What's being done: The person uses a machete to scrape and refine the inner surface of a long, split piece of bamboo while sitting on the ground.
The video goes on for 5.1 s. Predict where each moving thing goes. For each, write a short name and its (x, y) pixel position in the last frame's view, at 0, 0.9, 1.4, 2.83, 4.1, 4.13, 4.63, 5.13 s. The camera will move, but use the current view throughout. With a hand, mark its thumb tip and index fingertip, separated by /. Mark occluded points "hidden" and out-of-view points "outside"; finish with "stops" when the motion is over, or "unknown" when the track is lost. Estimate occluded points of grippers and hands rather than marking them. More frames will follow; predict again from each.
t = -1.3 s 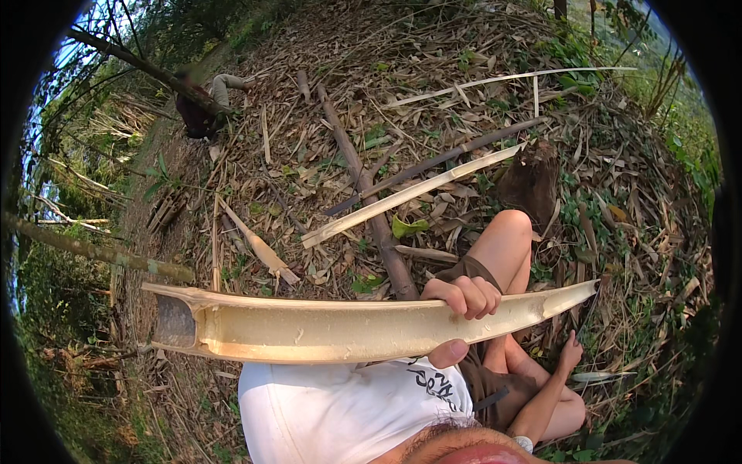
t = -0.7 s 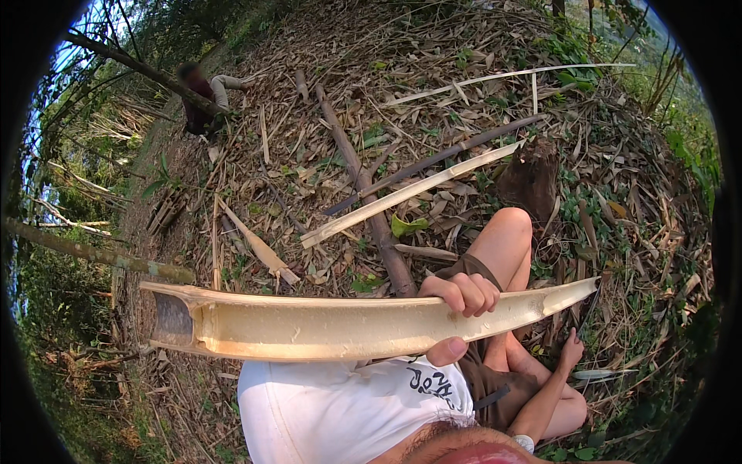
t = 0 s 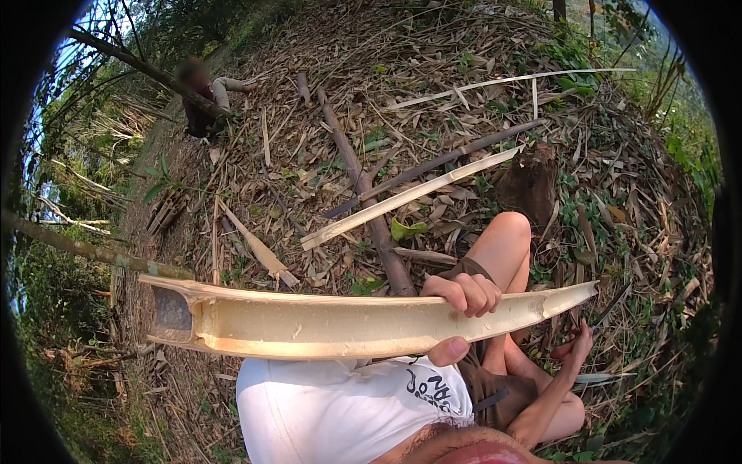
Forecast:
long split bamboo half: (388, 326) (390, 328) (389, 329) (391, 326) (498, 223) (501, 223) (505, 233) (508, 224)
machete with red handle: (594, 324) (597, 317) (596, 312) (596, 310) (625, 287) (629, 289) (604, 288) (583, 314)
left hand: (461, 349)/(463, 302) (456, 347)/(456, 303) (454, 345)/(455, 302) (456, 344)/(457, 300) (341, 182)/(357, 169) (342, 182)/(359, 168) (344, 158)/(369, 149) (375, 140)/(397, 132)
right hand: (586, 321)/(581, 328) (586, 300)/(583, 311) (582, 299)/(582, 307) (584, 298)/(584, 308) (613, 259)/(611, 279) (616, 259)/(614, 280) (592, 284)/(588, 295) (576, 315)/(564, 326)

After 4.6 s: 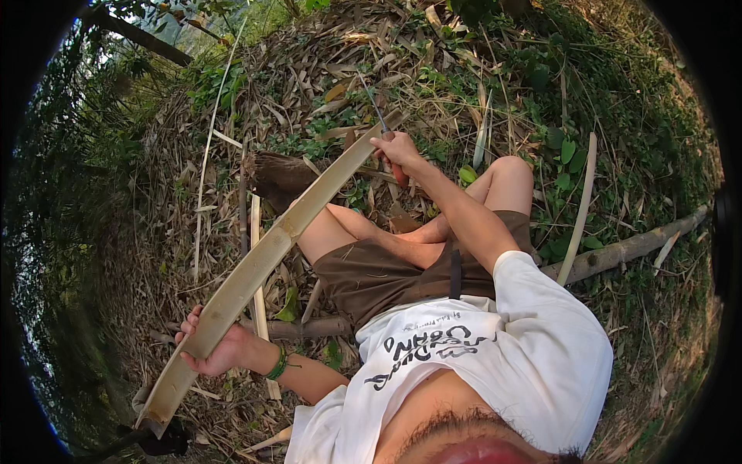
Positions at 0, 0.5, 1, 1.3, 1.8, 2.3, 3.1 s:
long split bamboo half: (278, 238) (269, 235) (266, 228) (250, 208) (219, 117) (212, 91) (206, 121)
machete with red handle: (384, 128) (412, 149) (414, 141) (423, 143) (432, 142) (440, 144) (423, 148)
left hand: (183, 350)/(180, 331) (172, 326)/(172, 308) (159, 335)/(157, 299) (156, 362)/(127, 259) (53, 189)/(84, 131) (37, 160)/(57, 140) (70, 150)/(93, 134)
right hand: (376, 140)/(387, 146) (411, 158)/(420, 173) (408, 145)/(414, 160) (409, 150)/(416, 162) (419, 152)/(425, 162) (428, 154)/(434, 163) (409, 161)/(420, 170)

